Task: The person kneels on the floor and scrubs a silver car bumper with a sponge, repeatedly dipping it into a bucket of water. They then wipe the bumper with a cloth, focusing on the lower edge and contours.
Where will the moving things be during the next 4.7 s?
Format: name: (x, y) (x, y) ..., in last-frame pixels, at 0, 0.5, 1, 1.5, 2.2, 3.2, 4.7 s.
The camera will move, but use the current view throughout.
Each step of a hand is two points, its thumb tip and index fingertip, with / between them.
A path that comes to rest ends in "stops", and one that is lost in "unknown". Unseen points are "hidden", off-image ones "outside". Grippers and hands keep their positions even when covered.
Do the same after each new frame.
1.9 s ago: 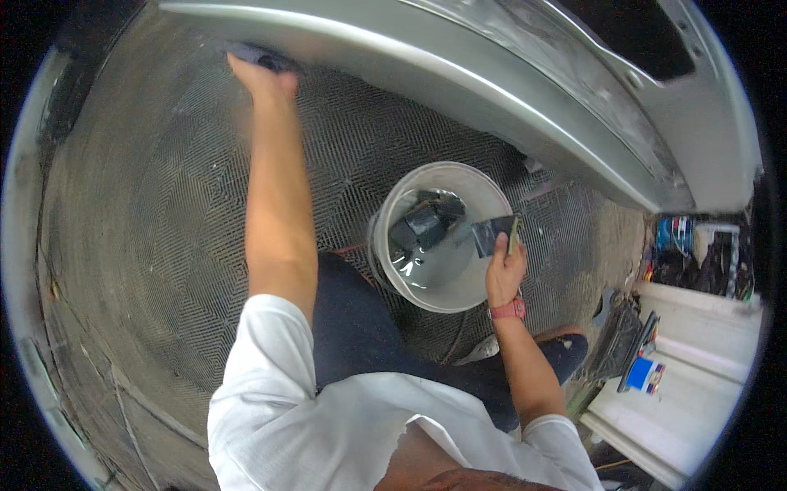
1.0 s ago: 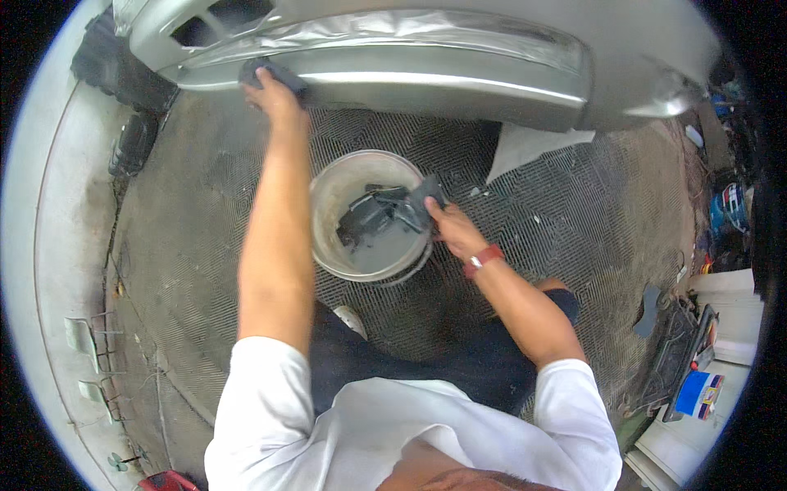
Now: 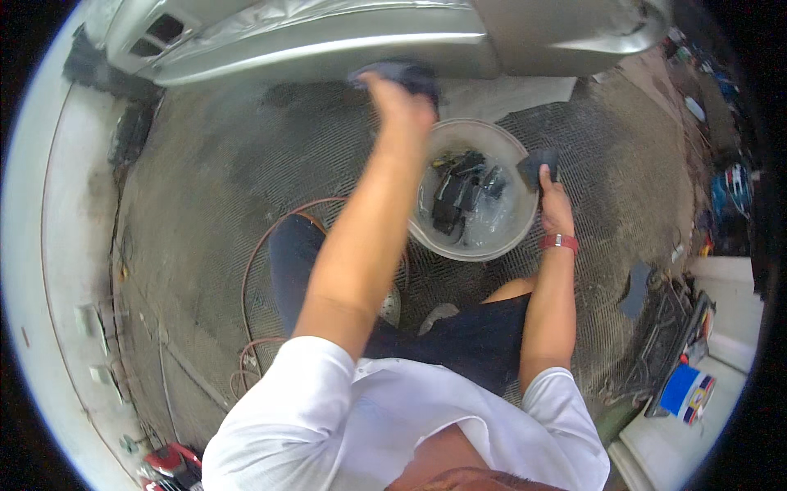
blue-grey cloth: (403, 79) (420, 142) (386, 149) (422, 187) (521, 216) (531, 158) (522, 157)
dark sanding sponge: (539, 169) (502, 186) (505, 171) (509, 155) (511, 174) hidden (283, 64)
left hand: (362, 70)/(395, 54) (408, 127)/(414, 118) (392, 140)/(387, 130) (418, 150)/(432, 156) (503, 170)/(488, 182) (282, 250)/(279, 247) (298, 58)/(272, 41)
right hand: (545, 162)/(535, 175) (511, 192)/(509, 172) (470, 227)/(473, 223) (520, 152)/(520, 142) (509, 200)/(511, 167) (515, 163)/(522, 141) (514, 161)/(523, 141)

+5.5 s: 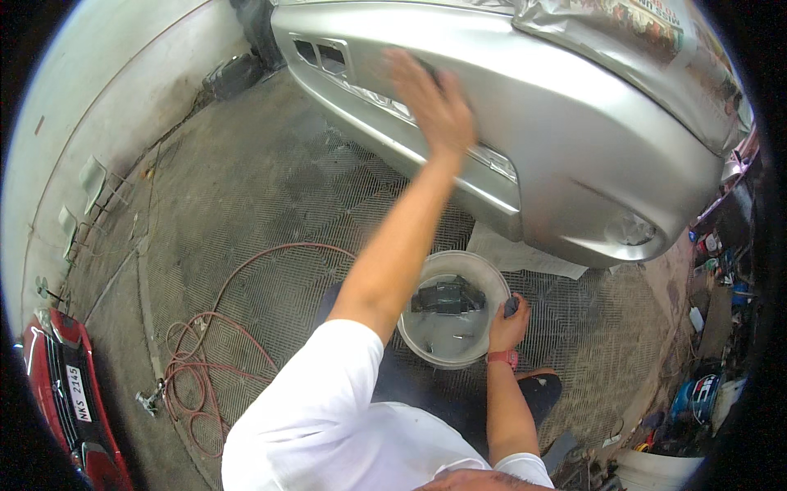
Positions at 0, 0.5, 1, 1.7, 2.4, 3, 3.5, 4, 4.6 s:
blue-grey cloth: (510, 306) (519, 309) (518, 308) (511, 309) (502, 303) (503, 303) (507, 303) (518, 309) (434, 318)
dark sanding sponge: (427, 74) (474, 101) (517, 80) (446, 46) (670, 143) (669, 196) (615, 179) (512, 238) (499, 291)
left hand: (454, 83)/(407, 56) (475, 100)/(440, 56) (534, 100)/(520, 42) (464, 55)/(435, 13) (656, 197)/(688, 161) (633, 223)/(676, 215) (584, 211)/(632, 194) (506, 239)/(511, 212) (435, 273)/(430, 280)
right hand: (503, 305)/(519, 294) (509, 306)/(523, 295) (508, 308)/(524, 297) (503, 312)/(518, 301) (496, 305)/(512, 295) (496, 303)/(512, 294) (499, 301)/(516, 292) (506, 300)/(523, 291) (535, 291)/(526, 275)

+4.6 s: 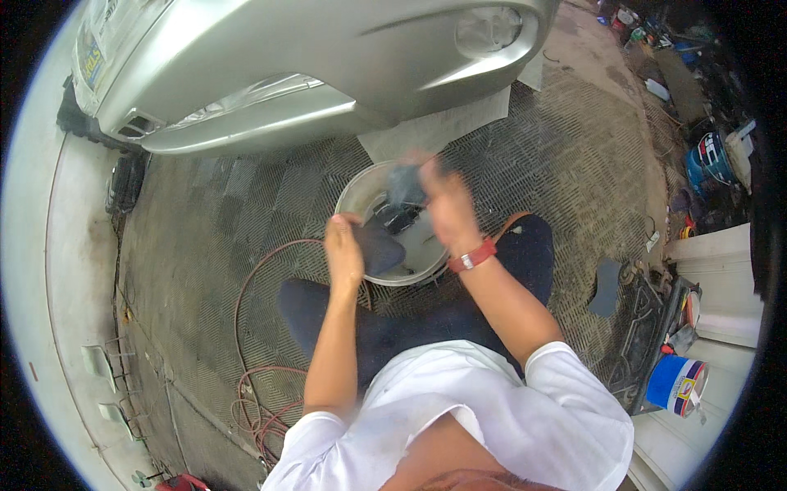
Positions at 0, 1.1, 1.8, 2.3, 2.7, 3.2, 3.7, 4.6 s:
blue-grey cloth: (376, 249) (326, 229) (326, 232) (330, 227) (334, 230) (350, 225) (346, 228) (335, 236)
dark sanding sponge: (407, 184) (374, 115) (496, 88) (440, 80) (381, 76) (373, 24) (183, 74) outside
left hand: (342, 212)/(350, 219) (338, 226)/(320, 217) (336, 227)/(318, 221) (338, 228)/(322, 221) (345, 229)/(329, 222) (354, 227)/(343, 218) (351, 233)/(342, 218) (344, 233)/(337, 222)
right hand: (439, 160)/(426, 151) (357, 109)/(412, 93) (482, 81)/(492, 92) (504, 64)/(515, 67) (348, 109)/(402, 59) (367, 66)/(329, 22) (218, 90)/(175, 76) outside

